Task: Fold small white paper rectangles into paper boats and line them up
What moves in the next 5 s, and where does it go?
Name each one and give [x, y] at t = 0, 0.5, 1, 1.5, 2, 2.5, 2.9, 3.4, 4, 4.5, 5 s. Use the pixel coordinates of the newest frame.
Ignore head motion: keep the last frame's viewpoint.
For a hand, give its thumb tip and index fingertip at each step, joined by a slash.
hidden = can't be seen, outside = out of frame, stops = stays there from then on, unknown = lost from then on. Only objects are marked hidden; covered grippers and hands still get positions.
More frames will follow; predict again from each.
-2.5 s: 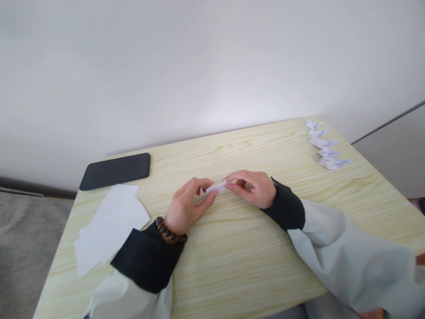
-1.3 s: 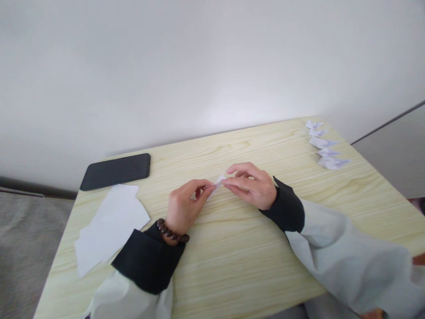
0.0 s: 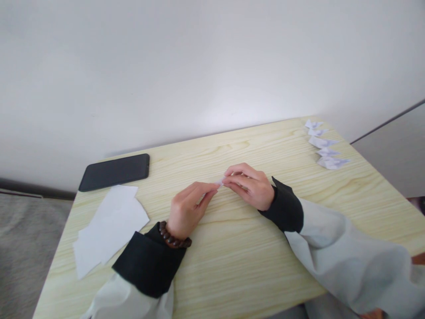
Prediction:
small folded white paper: [220, 182] [221, 181] [219, 179] [219, 185] [217, 195] [216, 199] [212, 206] [213, 206] [215, 208] stops
left hand: [215, 193]/[221, 189] [215, 192]/[218, 187] [211, 187]/[213, 183] [215, 191]/[215, 183] [216, 192]/[217, 192] [218, 192]/[218, 194] [218, 193]/[218, 198] [220, 193]/[220, 197] [221, 197]/[220, 202] stops
right hand: [228, 185]/[223, 185] [228, 185]/[228, 184] [231, 181]/[228, 180] [230, 181]/[229, 183] [225, 188]/[226, 182] [223, 193]/[224, 191] [227, 198]/[221, 200] [227, 196]/[223, 193] [229, 200]/[229, 204] stops

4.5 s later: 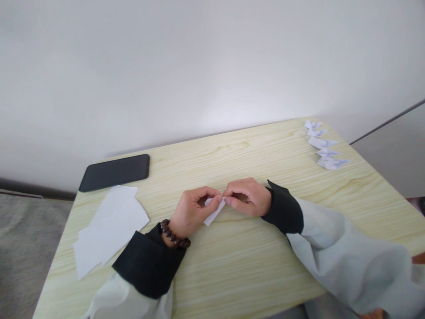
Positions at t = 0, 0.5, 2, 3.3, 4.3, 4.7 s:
small folded white paper: [214, 210] [215, 210] [216, 210] [220, 181] stops
left hand: [221, 198]/[221, 203] [222, 199]/[222, 203] [222, 199]/[222, 203] [209, 186]/[207, 182] [212, 190]/[213, 190] [211, 187]/[210, 188]
right hand: [227, 201]/[229, 205] [228, 200]/[229, 206] [232, 199]/[231, 207] [230, 184]/[229, 186] [229, 189]/[226, 190] [227, 190]/[224, 183]

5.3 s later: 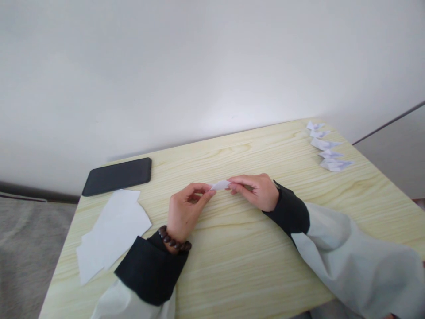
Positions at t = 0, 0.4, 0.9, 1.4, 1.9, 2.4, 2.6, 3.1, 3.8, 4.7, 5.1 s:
small folded white paper: [221, 185] [220, 185] [220, 184] [220, 186] [222, 187] [221, 187] [220, 184] [221, 185] [223, 194] [224, 198] [223, 198]
left hand: [214, 192]/[212, 190] [212, 191]/[210, 186] [212, 191]/[208, 191] [208, 185]/[213, 190] [216, 192]/[216, 190] [215, 192]/[214, 192] [214, 190]/[212, 188] [215, 193]/[219, 194] [219, 201]/[216, 218] [220, 203]/[219, 216] [221, 203]/[215, 221]
right hand: [231, 186]/[225, 185] [231, 188]/[225, 187] [232, 187]/[226, 187] [233, 186]/[226, 186] [233, 187]/[226, 187] [231, 188]/[224, 187] [231, 189]/[224, 184] [233, 186]/[229, 190] [232, 195]/[238, 202] [232, 198]/[236, 210] [229, 198]/[235, 207]

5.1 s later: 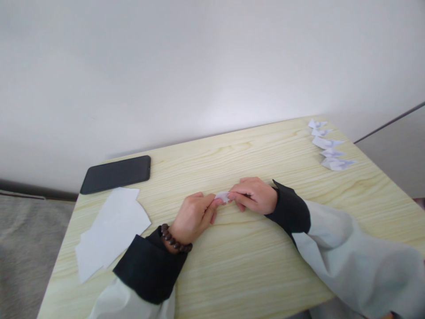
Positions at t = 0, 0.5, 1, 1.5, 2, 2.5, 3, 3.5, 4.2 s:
left hand: [220, 202]/[214, 220] [220, 198]/[216, 214] [222, 200]/[214, 217] [224, 203]/[218, 217] [220, 201]/[220, 217] [222, 201]/[218, 221] [222, 201]/[219, 219] [221, 201]/[217, 221] [221, 199]/[221, 209]

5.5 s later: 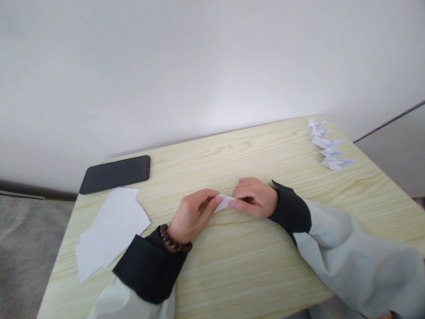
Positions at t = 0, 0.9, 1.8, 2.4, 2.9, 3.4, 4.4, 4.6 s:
small folded white paper: [224, 202] [226, 193] [226, 194] [225, 191] [229, 194] [230, 197] [217, 195] [215, 196]
left hand: [220, 198]/[222, 200] [223, 201]/[222, 186] [225, 204]/[225, 186] [224, 203]/[221, 187] [224, 202]/[223, 191] [220, 202]/[226, 193] [217, 185]/[221, 193] [217, 186]/[221, 193]
right hand: [231, 205]/[245, 209] [233, 194]/[243, 201] [232, 202]/[233, 202] [232, 196]/[234, 199] [229, 192]/[234, 197] [227, 196]/[236, 202] [226, 192]/[220, 192] [227, 191]/[220, 194]

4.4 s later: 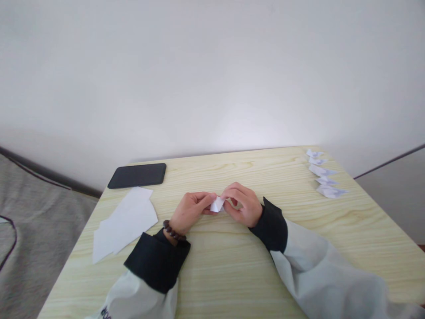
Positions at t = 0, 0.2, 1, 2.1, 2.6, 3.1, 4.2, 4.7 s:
left hand: [218, 195]/[221, 204] [218, 195]/[221, 203] [218, 195]/[222, 200] [219, 197]/[221, 199] [219, 199]/[220, 196] [219, 199]/[219, 195] [218, 199]/[218, 192] [218, 199]/[218, 191]

